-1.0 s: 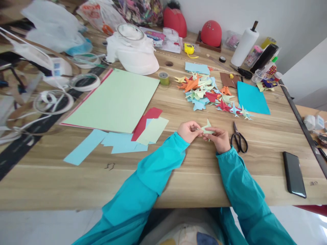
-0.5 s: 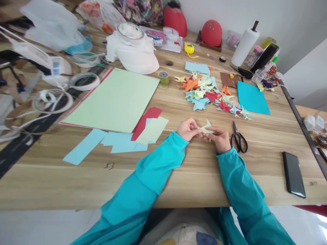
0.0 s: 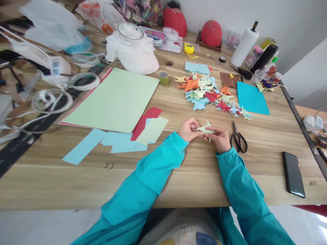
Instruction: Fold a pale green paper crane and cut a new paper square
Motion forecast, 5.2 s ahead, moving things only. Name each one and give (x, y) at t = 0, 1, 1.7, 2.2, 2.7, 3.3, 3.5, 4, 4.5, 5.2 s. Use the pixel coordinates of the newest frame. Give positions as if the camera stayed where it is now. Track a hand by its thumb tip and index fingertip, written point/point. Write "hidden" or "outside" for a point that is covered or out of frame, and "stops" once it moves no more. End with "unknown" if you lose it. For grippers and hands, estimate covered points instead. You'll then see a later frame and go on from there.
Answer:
left hand: (206, 134)/(197, 127) (205, 131)/(201, 129) (205, 134)/(202, 131) (205, 132)/(202, 131) (204, 130)/(201, 130) (203, 131)/(201, 130) (203, 130)/(201, 130) (204, 130)/(202, 131) (206, 131)/(201, 129) (206, 132)/(200, 127)

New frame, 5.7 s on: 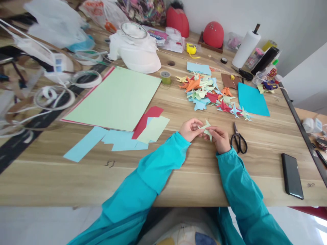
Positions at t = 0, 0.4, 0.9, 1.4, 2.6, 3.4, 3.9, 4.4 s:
right hand: (209, 130)/(206, 129) (205, 134)/(205, 129) (209, 134)/(205, 129) (207, 133)/(205, 130) (206, 136)/(205, 130) (210, 133)/(210, 128) (210, 135)/(207, 130) (208, 131)/(208, 128)

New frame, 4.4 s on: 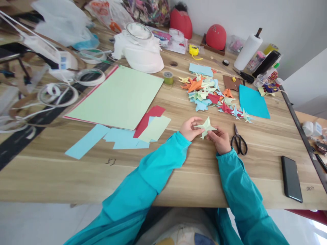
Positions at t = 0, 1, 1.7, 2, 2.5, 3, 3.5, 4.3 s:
pale green paper crane: (206, 127) (205, 129) (207, 127) (207, 129) (208, 129) (210, 130) stops
left hand: (208, 131)/(203, 121) (209, 132)/(206, 128) (208, 133)/(204, 123) (208, 136)/(205, 123) (208, 137)/(206, 126) (205, 137)/(206, 126) (210, 136)/(211, 134) (209, 134)/(206, 135)

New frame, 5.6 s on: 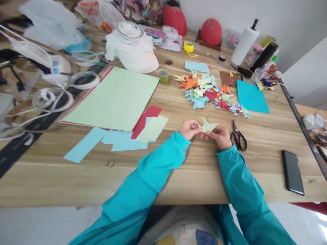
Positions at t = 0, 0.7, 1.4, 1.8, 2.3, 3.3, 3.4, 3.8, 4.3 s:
left hand: (207, 130)/(201, 127) (207, 132)/(204, 126) (206, 127)/(202, 126) (206, 132)/(203, 130) (206, 130)/(202, 130) (205, 133)/(203, 134) stops

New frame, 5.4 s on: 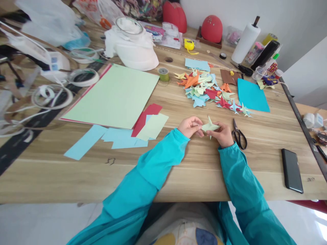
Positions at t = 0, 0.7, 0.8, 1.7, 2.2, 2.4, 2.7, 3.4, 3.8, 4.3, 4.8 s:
pale green paper crane: (210, 127) (208, 126) (209, 125) (211, 124) (213, 123) (211, 126) (207, 125) (208, 125) (206, 129) (204, 124) (203, 123)
left hand: (206, 127)/(201, 124) (208, 128)/(203, 125) (208, 128)/(203, 124) (209, 131)/(204, 126) (204, 131)/(204, 121) (205, 133)/(206, 130) (202, 131)/(206, 130) (205, 131)/(204, 130) (205, 130)/(200, 116) (205, 127)/(202, 122) (205, 126)/(203, 124)
right hand: (206, 133)/(209, 126) (209, 129)/(211, 121) (209, 129)/(212, 120) (210, 129)/(216, 118) (213, 128)/(215, 120) (211, 130)/(212, 122) (211, 128)/(211, 120) (207, 133)/(211, 122) (206, 137)/(206, 126) (211, 128)/(213, 119) (205, 132)/(205, 129)

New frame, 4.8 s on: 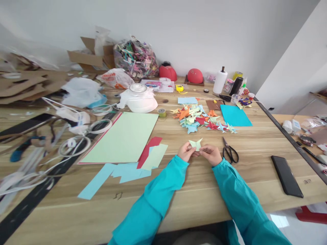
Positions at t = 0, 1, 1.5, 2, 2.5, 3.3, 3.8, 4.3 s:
right hand: (199, 153)/(199, 150) (202, 146)/(204, 149) stops

